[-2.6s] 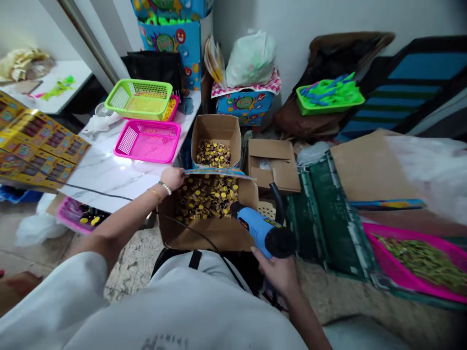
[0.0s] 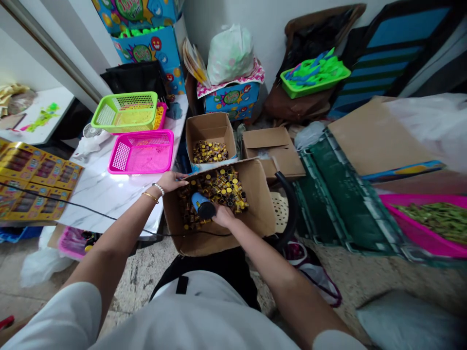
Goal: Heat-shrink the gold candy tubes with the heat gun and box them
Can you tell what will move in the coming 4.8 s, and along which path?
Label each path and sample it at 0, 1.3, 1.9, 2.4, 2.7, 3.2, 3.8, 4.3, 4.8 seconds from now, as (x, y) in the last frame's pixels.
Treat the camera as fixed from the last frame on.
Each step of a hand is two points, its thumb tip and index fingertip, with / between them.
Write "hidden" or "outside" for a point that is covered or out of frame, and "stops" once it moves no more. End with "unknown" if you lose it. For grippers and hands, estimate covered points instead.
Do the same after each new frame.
blue heat gun: (203, 206) (261, 218) (259, 223) (250, 221) (269, 202) (253, 198) (237, 193) (205, 195) (210, 199)
long cardboard box of gold candy tubes: (218, 206) (214, 197) (216, 198) (215, 210) (209, 186) (212, 198) stops
left hand: (187, 184)/(186, 177) (227, 249)/(217, 255) (220, 244)/(220, 247) (211, 253)/(213, 253) (220, 223)/(221, 225) (217, 240)/(216, 244) (214, 246)/(212, 250) (211, 244)/(209, 248) (210, 246)/(208, 251)
right hand: (210, 216)/(210, 208) (251, 229)/(254, 239) (253, 237)/(260, 254) (246, 237)/(257, 251) (265, 224)/(278, 236) unknown

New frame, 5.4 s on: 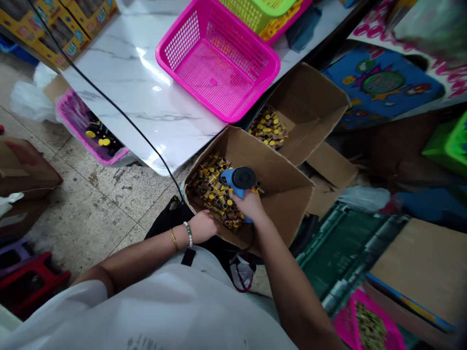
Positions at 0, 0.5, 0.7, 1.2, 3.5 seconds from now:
blue heat gun: (239, 182) (226, 188) (220, 168) (262, 234) (277, 239)
left hand: (215, 229)/(210, 231) (215, 231)/(212, 234) (215, 232)/(211, 234) (211, 230)/(208, 234) (213, 173)/(204, 168)
right hand: (234, 195)/(239, 194) (228, 204)/(231, 199) (220, 182)/(224, 180) (253, 252)/(260, 264) (262, 249)/(263, 264)

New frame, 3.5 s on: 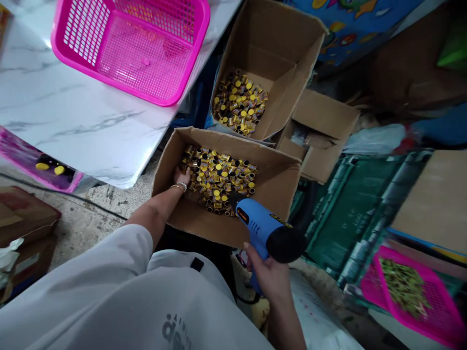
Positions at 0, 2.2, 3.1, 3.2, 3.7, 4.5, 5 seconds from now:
blue heat gun: (261, 227) (278, 235) (267, 249) (262, 251) (268, 223) (402, 293) (312, 236)
right hand: (245, 244)/(251, 260) (262, 247)/(269, 266) (252, 269)/(256, 276) (253, 271)/(258, 276) (245, 239)/(249, 248) (377, 338)/(327, 282) (285, 261)/(286, 258)

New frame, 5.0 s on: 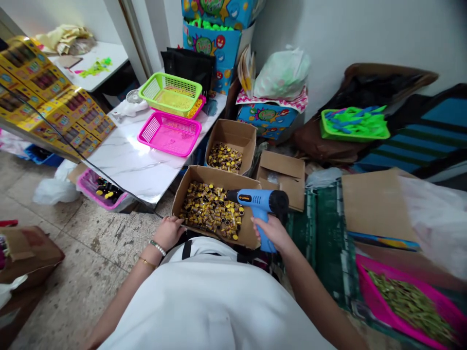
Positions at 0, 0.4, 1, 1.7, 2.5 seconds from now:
blue heat gun: (260, 204) (231, 194) (253, 210) (224, 180) (149, 162)
left hand: (185, 227)/(185, 224) (183, 224)/(182, 220) (190, 232)/(192, 225) (115, 200)/(117, 195) (171, 198)/(175, 195)
right hand: (250, 219)/(253, 222) (229, 211)/(232, 213) (249, 224)/(254, 233) (207, 192)/(211, 193) (182, 181)/(184, 182)

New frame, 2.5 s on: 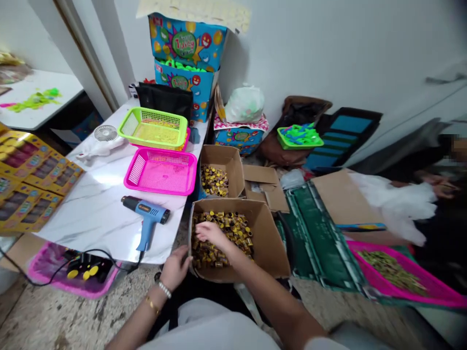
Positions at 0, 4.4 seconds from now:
long cardboard box of gold candy tubes: (237, 239) (226, 235)
squarish cardboard box: (220, 172) (367, 278)
left hand: (189, 254)/(190, 247) (261, 281)/(264, 277)

